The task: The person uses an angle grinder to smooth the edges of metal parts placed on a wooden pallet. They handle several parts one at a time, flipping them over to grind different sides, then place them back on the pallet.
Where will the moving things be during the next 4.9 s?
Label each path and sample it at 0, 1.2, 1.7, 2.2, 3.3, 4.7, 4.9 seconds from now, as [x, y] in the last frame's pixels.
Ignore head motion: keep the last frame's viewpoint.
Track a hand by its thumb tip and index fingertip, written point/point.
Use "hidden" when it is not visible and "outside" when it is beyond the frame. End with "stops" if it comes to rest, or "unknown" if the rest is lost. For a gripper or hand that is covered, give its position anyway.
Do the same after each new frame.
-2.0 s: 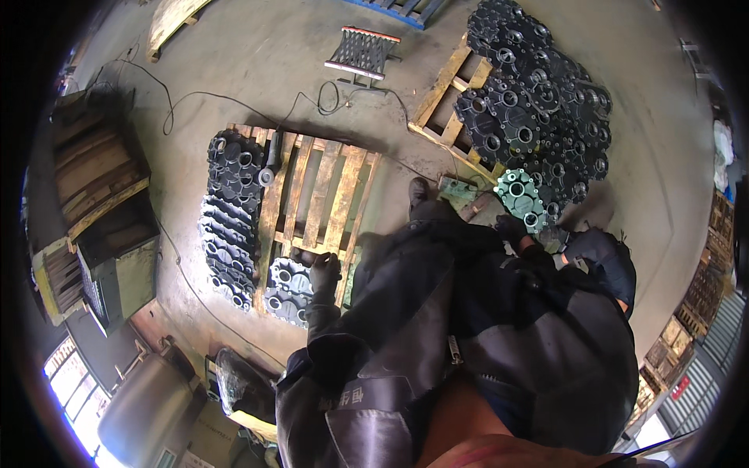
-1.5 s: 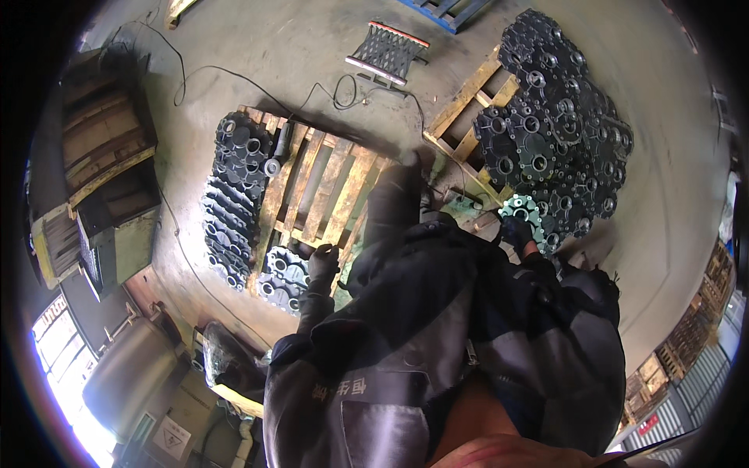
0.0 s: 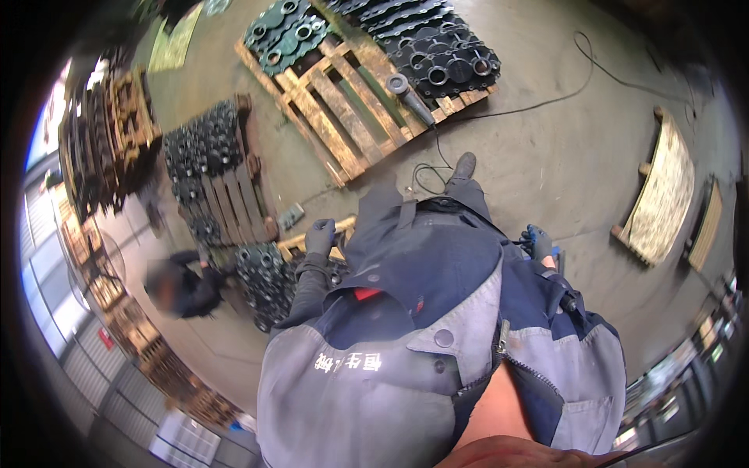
left hand: [330, 219]/[331, 221] [380, 283]/[388, 282] [428, 290]/[428, 290] [427, 284]/[435, 279] [408, 295]/[413, 290] [373, 300]/[358, 305] [373, 304]/[360, 305]
right hand: [529, 225]/[527, 226] [465, 128]/[468, 127] [381, 114]/[383, 114] [358, 119]/[363, 117] [318, 166]/[324, 162] [395, 230]/[396, 222] [399, 233]/[402, 229]

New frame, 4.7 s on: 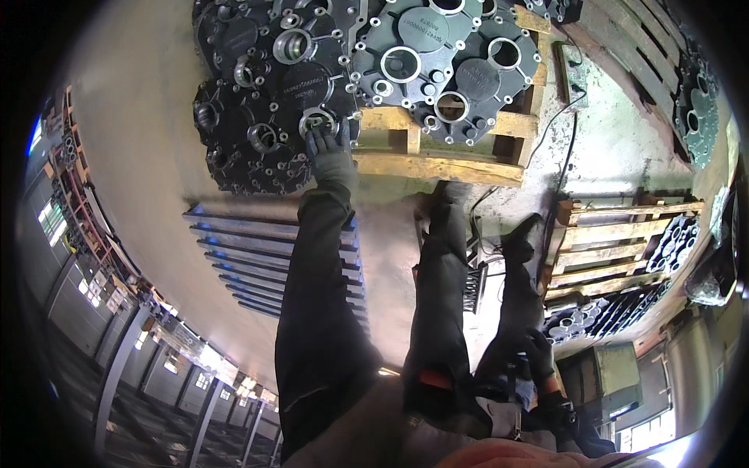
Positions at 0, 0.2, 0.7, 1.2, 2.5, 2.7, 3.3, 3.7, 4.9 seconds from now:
black oval metal cover with two large holes: [305, 82] [306, 85] [362, 114] [574, 303] [584, 264] stops
left hand: [353, 157]/[344, 119] [339, 148]/[337, 115] [317, 142]/[326, 107] [529, 335]/[553, 304] [546, 324]/[557, 307] [556, 324]/[563, 307] [543, 265]/[541, 264] [559, 357]/[552, 355] [607, 300]/[611, 288]
right hand: [523, 339]/[524, 329] [519, 344]/[516, 339] [512, 351]/[508, 342] [516, 351]/[512, 341] [574, 344]/[566, 336] [603, 411]/[608, 409] [485, 381]/[482, 376] [478, 409]/[477, 403] [494, 251]/[486, 239]

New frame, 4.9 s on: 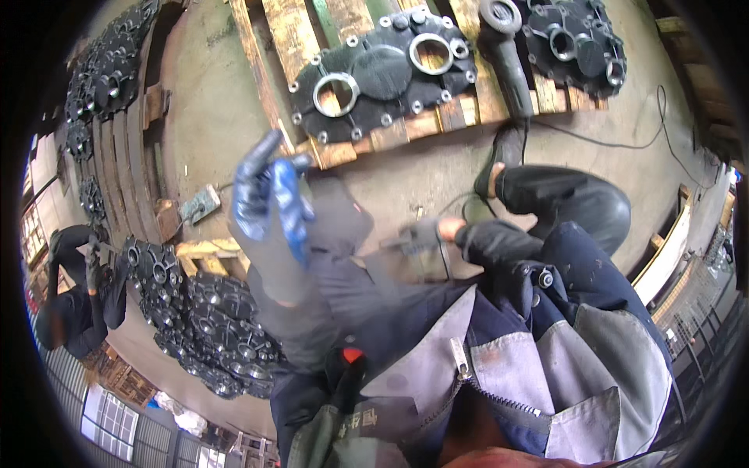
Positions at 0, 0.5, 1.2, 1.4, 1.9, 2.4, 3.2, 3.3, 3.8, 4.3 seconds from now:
angle grinder: [507, 56] [507, 56] [507, 56] [507, 56] [507, 56] [507, 56] [495, 41] [510, 46] [626, 22] [605, 117]
black oval metal cover with two large holes: [383, 74] [383, 74] [383, 74] [383, 74] [375, 78] [378, 78] [369, 84] stops
left hand: [281, 165]/[273, 137] [261, 186]/[258, 160] [375, 246]/[382, 183] [539, 160]/[541, 126] [599, 170]/[594, 140] [605, 193]/[608, 149] [578, 178]/[574, 142] [582, 172]/[576, 137] [562, 82]/[524, 44] [574, 85]/[580, 100]
right hand: [397, 248]/[398, 237] [400, 238]/[396, 216] [416, 207]/[417, 181] [441, 148]/[447, 130] [418, 86]/[420, 62] [424, 84]/[433, 81] [485, 70]/[511, 56] [504, 69]/[524, 62] unknown

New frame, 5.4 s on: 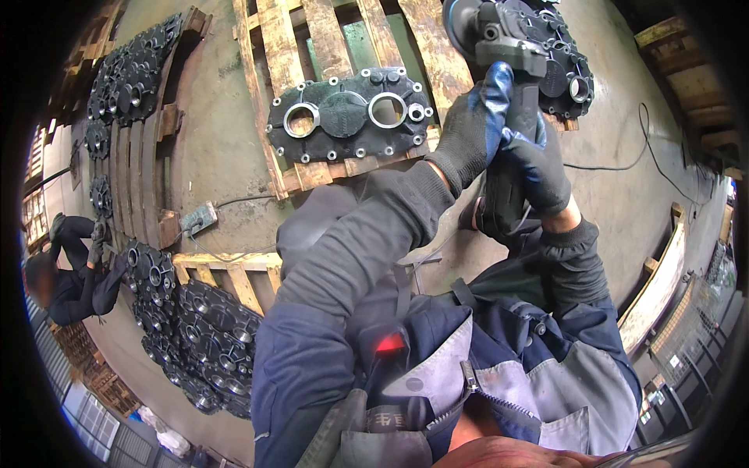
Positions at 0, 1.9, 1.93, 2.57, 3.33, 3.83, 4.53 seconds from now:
angle grinder: [515, 99] [453, 125] [456, 126] [454, 140] [442, 126] [398, 131] [441, 120]
left hand: [507, 77]/[505, 102] [515, 195]/[499, 175] [515, 194]/[499, 175] [517, 198]/[499, 171] [518, 188]/[499, 168] [522, 169]/[498, 146] [534, 167]/[512, 144]
right hand: [503, 129]/[500, 99] [449, 146]/[456, 128] [450, 147]/[456, 130] [461, 166]/[461, 141] [438, 147]/[445, 130] [411, 156]/[415, 125] [429, 133]/[438, 125]

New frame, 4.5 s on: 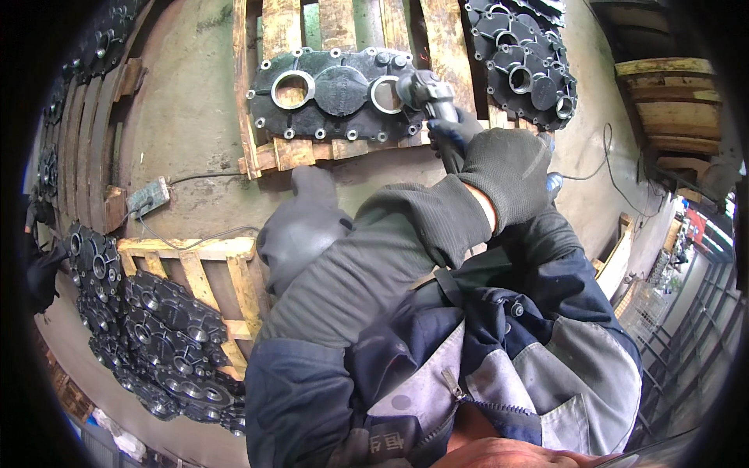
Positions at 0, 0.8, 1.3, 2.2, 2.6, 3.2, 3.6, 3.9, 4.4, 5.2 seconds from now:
angle grinder: [441, 115] [436, 121] [330, 124] [334, 130] [361, 128] [440, 95] [419, 84] [432, 82] [433, 108] [437, 141]
left hand: [547, 176]/[525, 152] [558, 169]/[538, 148] [566, 127]/[535, 107] [563, 128]/[537, 110] [563, 144]/[534, 116] [553, 172]/[533, 140] [551, 169]/[536, 137] [549, 174]/[534, 142] [552, 183]/[541, 149] [540, 205]/[532, 176]
right hand: [420, 125]/[425, 117] [422, 143]/[427, 124] [313, 126]/[317, 119] [345, 157]/[345, 118] [362, 164]/[372, 127] [424, 104]/[439, 90] [410, 99]/[426, 80] [418, 93]/[436, 79] [418, 123]/[439, 105] [426, 158]/[444, 143]

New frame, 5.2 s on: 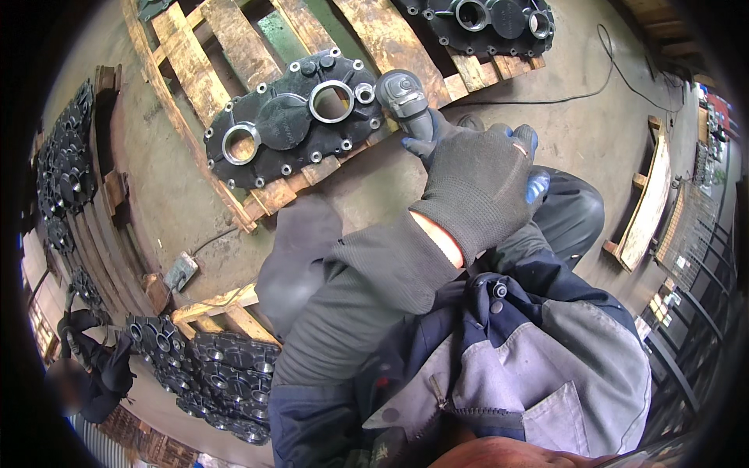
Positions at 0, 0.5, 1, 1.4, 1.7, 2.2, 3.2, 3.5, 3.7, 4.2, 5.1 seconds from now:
angle grinder: [415, 118] [435, 139] [410, 159] [407, 161] [411, 157] [400, 172] [394, 173] [379, 177] [366, 175] [369, 172] [334, 185]
left hand: [534, 178]/[516, 143] [536, 198]/[520, 168] [535, 199]/[515, 170] [530, 198]/[517, 174] [528, 196]/[519, 172] [525, 195]/[516, 170] [520, 193]/[512, 173] [519, 194]/[509, 180] [510, 188]/[504, 173] [508, 194]/[505, 177] [496, 182]/[482, 156]
right hand: [409, 142]/[426, 116] [423, 179]/[434, 150] [401, 188]/[407, 156] [398, 188]/[404, 158] [403, 185]/[407, 161] [399, 201]/[404, 164] [391, 204]/[396, 165] [380, 208]/[384, 169] [368, 203]/[371, 166] [374, 202]/[374, 159] [345, 213]/[341, 173]

